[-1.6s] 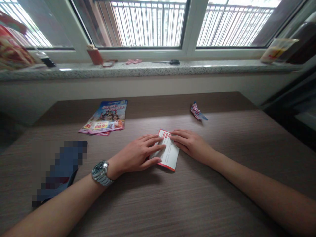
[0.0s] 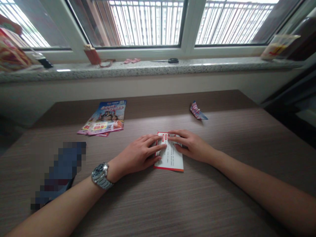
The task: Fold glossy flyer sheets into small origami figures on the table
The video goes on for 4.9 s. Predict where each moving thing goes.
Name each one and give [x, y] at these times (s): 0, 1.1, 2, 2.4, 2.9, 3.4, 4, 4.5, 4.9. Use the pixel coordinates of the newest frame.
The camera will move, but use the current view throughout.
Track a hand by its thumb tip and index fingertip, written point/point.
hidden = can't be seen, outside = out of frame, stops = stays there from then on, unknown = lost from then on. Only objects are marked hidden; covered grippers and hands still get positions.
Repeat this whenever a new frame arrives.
right hand: [176, 146]/[167, 141] [175, 146]/[166, 141] [179, 142]/[170, 139] [180, 140]/[177, 136] [182, 134]/[181, 135] [181, 136]/[182, 137] [180, 139]/[182, 140] [181, 149]/[188, 149] [182, 161]/[188, 161]

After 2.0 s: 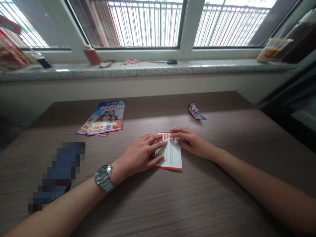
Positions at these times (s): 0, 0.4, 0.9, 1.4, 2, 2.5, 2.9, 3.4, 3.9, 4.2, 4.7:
folded white flyer with red border and colorful back: [168, 151] [168, 151] [168, 151] [168, 151] [169, 151] [169, 150] [168, 151] [168, 151] [169, 151] [168, 150] [164, 145]
left hand: [163, 158]/[168, 143] [163, 158]/[168, 143] [163, 158]/[168, 144] [164, 158]/[168, 144] [163, 158]/[168, 144] [163, 158]/[168, 144] [163, 158]/[168, 144] [163, 158]/[168, 144] [163, 158]/[168, 144] [161, 155]/[168, 143] [160, 148]/[161, 138]
right hand: [178, 142]/[169, 139] [178, 140]/[176, 136] [180, 133]/[180, 135] [180, 136]/[181, 136] [179, 139]/[181, 140] [180, 148]/[187, 149] [181, 160]/[187, 160] [181, 169]/[187, 167] [178, 151]/[172, 146] [176, 150]/[170, 145] [174, 143]/[165, 140]

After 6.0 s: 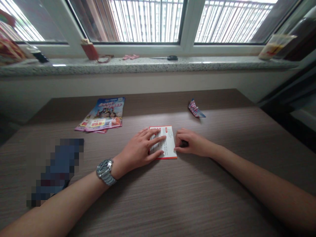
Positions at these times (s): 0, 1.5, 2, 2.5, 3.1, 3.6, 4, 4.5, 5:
right hand: [175, 149]/[180, 148] [174, 137]/[175, 137] [173, 131]/[174, 132] [172, 125]/[174, 126] [173, 129]/[174, 130] [174, 139]/[176, 139] [176, 149]/[178, 149] [176, 159]/[181, 158] [177, 150]/[178, 151]

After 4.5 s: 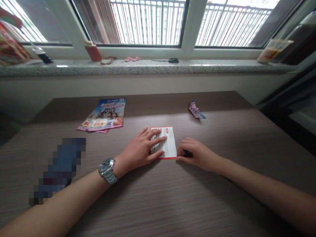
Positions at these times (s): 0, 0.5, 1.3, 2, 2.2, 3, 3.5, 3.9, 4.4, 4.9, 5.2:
right hand: [177, 159]/[181, 158] [178, 150]/[179, 151] [175, 135]/[176, 135] [173, 125]/[175, 126] [173, 125]/[175, 126] [176, 139]/[177, 139] [177, 151]/[179, 151] [178, 158]/[182, 158] [177, 155]/[179, 154] [173, 157]/[169, 144] [174, 157]/[169, 145]

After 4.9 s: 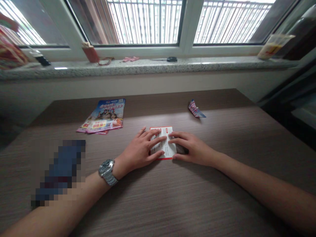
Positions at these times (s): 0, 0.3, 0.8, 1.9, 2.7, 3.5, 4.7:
left hand: [163, 153]/[167, 138] [163, 153]/[167, 138] [163, 160]/[163, 149] [163, 163]/[162, 153] [163, 161]/[162, 153] [159, 147]/[162, 145] [158, 140]/[164, 135]
right hand: [174, 157]/[169, 145] [174, 157]/[169, 145] [174, 157]/[169, 145] [174, 157]/[170, 149] [176, 149]/[172, 150] [178, 144]/[175, 145] [175, 140]/[171, 137]

